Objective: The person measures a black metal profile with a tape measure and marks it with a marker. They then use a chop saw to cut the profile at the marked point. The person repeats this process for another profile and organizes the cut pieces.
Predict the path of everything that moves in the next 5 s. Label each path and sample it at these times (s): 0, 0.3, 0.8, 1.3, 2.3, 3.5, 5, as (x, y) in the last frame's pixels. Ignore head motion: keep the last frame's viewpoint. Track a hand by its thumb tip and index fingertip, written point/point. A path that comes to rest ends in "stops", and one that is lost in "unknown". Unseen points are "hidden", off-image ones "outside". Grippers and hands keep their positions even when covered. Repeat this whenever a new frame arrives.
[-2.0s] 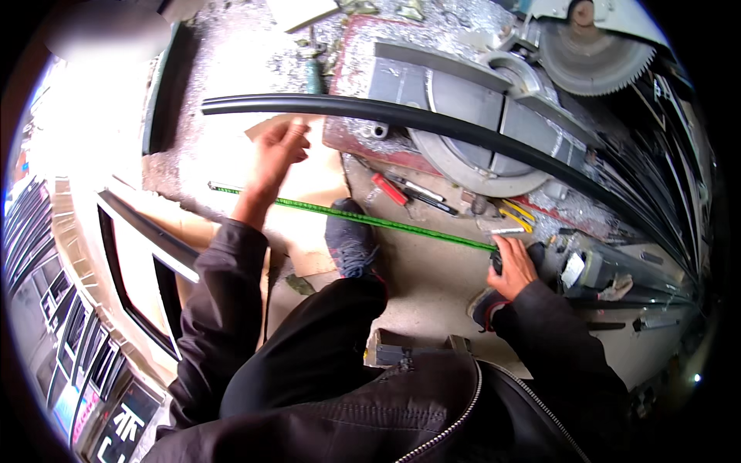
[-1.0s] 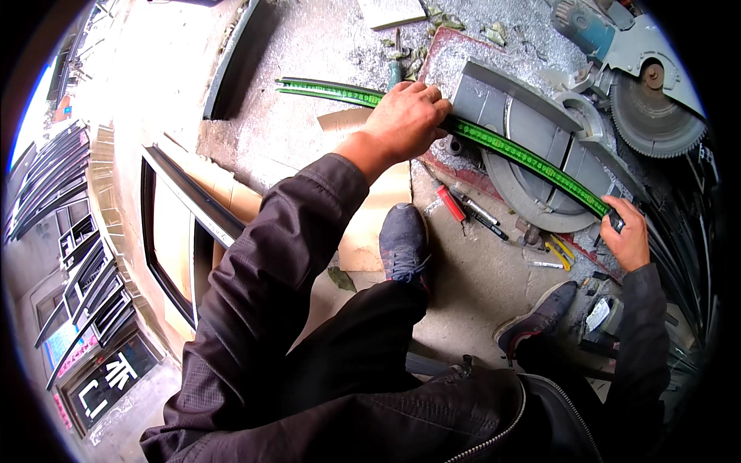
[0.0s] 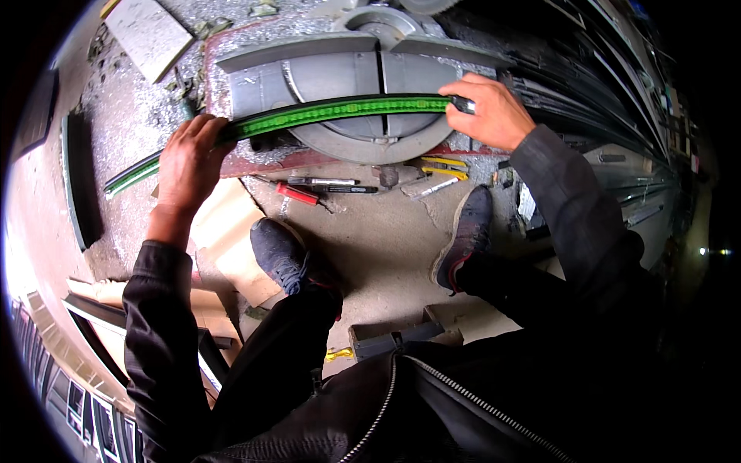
green tape measure: (307, 115) (311, 116) (310, 115) (304, 118) (280, 120) (304, 116) (326, 118)
long black metal profile: (370, 98) (374, 98) (369, 97) (365, 98) (328, 103) (368, 99) (370, 100)
left hand: (229, 144)/(225, 123) (225, 144)/(223, 123) (223, 146)/(221, 122) (225, 146)/(222, 122) (233, 147)/(229, 122) (222, 146)/(221, 119) (419, 152)/(420, 105)
right hand: (457, 110)/(448, 92) (446, 110)/(448, 94) (438, 106)/(450, 96) (439, 107)/(449, 101) (441, 105)/(450, 104) (437, 106)/(448, 103) (434, 104)/(444, 94)

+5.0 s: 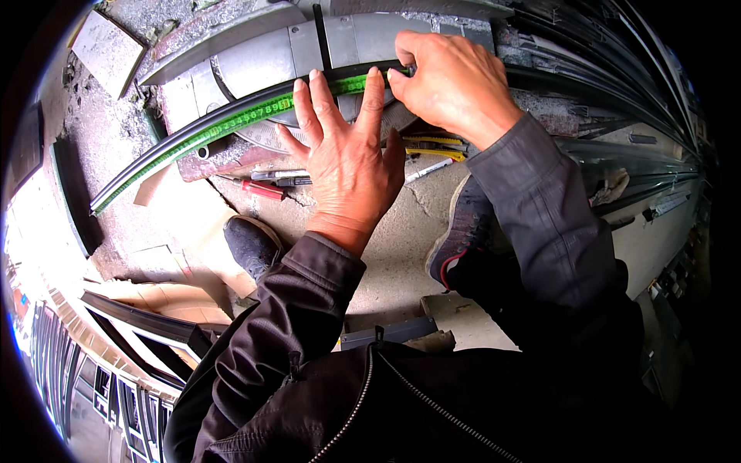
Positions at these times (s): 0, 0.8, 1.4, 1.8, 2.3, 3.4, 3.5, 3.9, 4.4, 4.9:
green tape measure: (261, 112) (258, 112) (257, 112) (257, 111) (257, 111) (273, 104) (275, 102) (273, 104) (268, 106) (264, 107)
white marker with red end: (430, 170) (430, 170) (430, 170) (430, 170) (430, 170) (430, 170) (422, 172) (424, 180) (434, 139) (430, 131)
right hand: (400, 73)/(416, 59) (399, 72)/(418, 58) (398, 71)/(417, 57) (398, 71)/(417, 57) (398, 72)/(417, 57) (437, 166)/(441, 176) (431, 167)/(437, 177) (429, 168)/(431, 181) (431, 130)/(443, 126) (413, 130)/(419, 124)

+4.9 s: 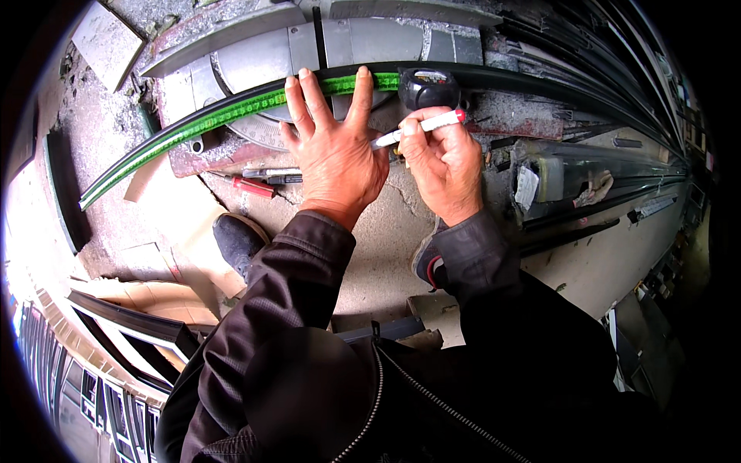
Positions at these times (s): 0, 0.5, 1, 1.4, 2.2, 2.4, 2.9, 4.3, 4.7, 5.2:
white marker with red end: (421, 126) (409, 124) (403, 120) (396, 117) (423, 21) (393, 20) (375, 32) (371, 37) stops
right hand: (403, 129)/(409, 123) (397, 129)/(401, 123) (397, 115)/(405, 120) (392, 126)/(394, 121) (404, 31)/(405, 32) (380, 36)/(380, 38) (370, 46)/(369, 42) (368, 53)/(367, 51) stops

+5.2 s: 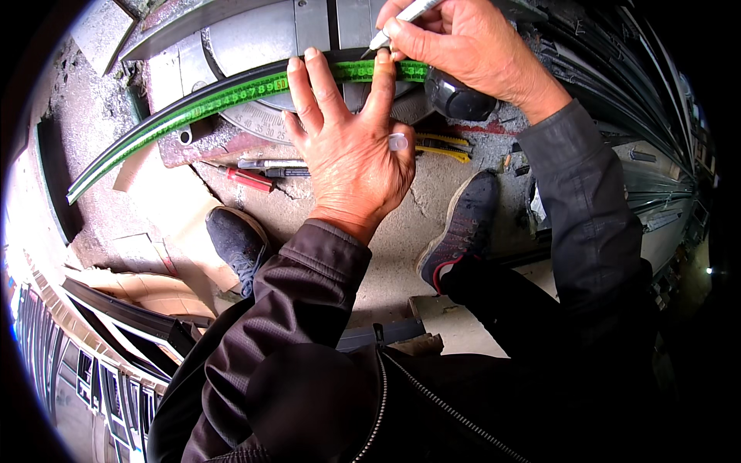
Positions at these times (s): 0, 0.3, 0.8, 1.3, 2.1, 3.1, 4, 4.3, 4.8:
green tape measure: (266, 84) (267, 84) (266, 86) (265, 86) (262, 86) (259, 84) (240, 109) (295, 196) (270, 198)
long black metal profile: (351, 54) (351, 54) (350, 55) (355, 54) (355, 53) (362, 52) (349, 65) (358, 65) (369, 60)
white marker with red end: (409, 15) (409, 15) (408, 14) (427, 5) (460, 132) (442, 172) (458, 201) stops
clear marker cap: (397, 141) (397, 141) (397, 143) (396, 141) (396, 138) (417, 181) hidden hidden hidden
left hand: (400, 129)/(390, 58) (400, 128)/(390, 57) (399, 127)/(390, 57) (397, 127)/(389, 59) (402, 126)/(389, 57) (391, 126)/(390, 55) (384, 139)/(370, 64) (266, 119)/(241, 92) (180, 125)/(156, 108)
right hand: (392, 34)/(391, 31) (392, 33)/(391, 31) (392, 32)/(392, 29) (408, 21)/(407, 17) (426, 143)/(435, 129) (462, 162)/(457, 168) (421, 113)/(443, 85) (385, 187)/(397, 162) (390, 190)/(400, 172)

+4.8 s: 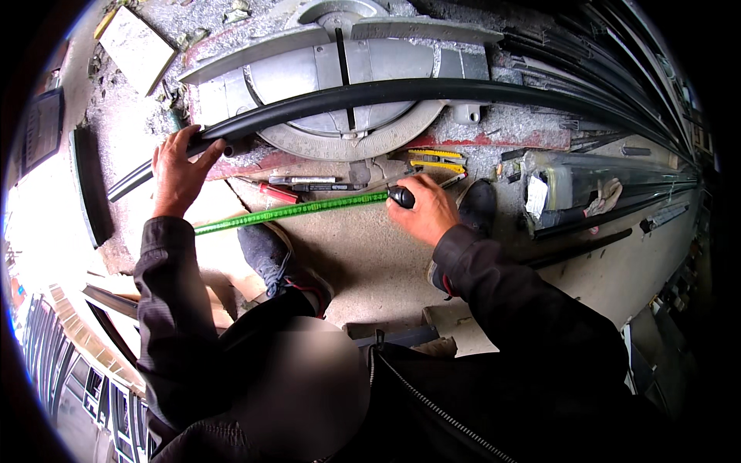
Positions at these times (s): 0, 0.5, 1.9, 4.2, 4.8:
long black metal profile: (370, 93) (369, 96) (348, 52) (334, 49) (326, 52)
chop saw with blue handle: (338, 20) (338, 20) (338, 20) outside (262, 39)
left hand: (220, 144)/(198, 129) (213, 150)/(201, 141) (198, 106)/(193, 91) (211, 95)/(204, 64) (205, 96)/(191, 82)
right hand: (396, 200)/(404, 185) (507, 95)/(515, 77) (501, 61)/(508, 46) unknown

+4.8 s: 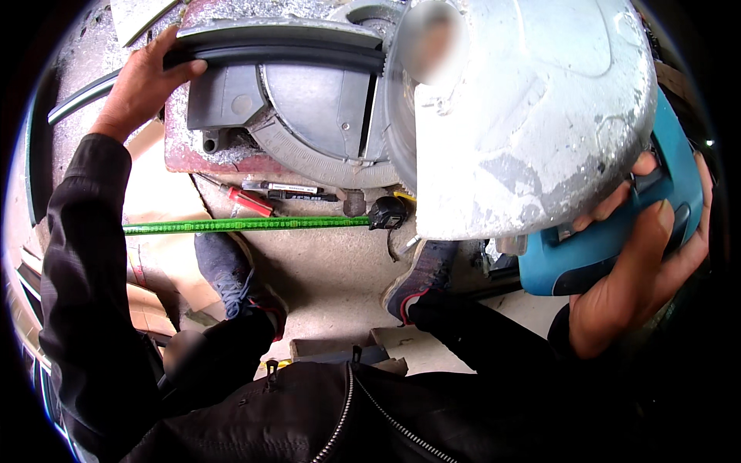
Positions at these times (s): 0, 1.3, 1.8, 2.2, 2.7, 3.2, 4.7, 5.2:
long black metal profile: (353, 57) (356, 59) (353, 60) (247, 63) (246, 63) (265, 63) (253, 59) (256, 58)
chop saw with blue handle: (527, 127) (527, 129) (534, 124) (481, 64) (469, 60) (477, 62) (456, 62) (452, 63)
left hand: (199, 63)/(187, 41) (200, 63)/(184, 44) (202, 60)/(191, 34) (181, 77)/(168, 44) (183, 78)/(174, 42) (186, 81)/(180, 36) (187, 74)/(179, 37) (186, 73)/(177, 38)
right hand: (661, 208)/(677, 154) (665, 214)/(688, 172) (665, 218)/(693, 165) (627, 180)/(682, 143) (608, 191)/(676, 160) (597, 192)/(664, 160) (577, 199)/(655, 175) (564, 205)/(648, 180)

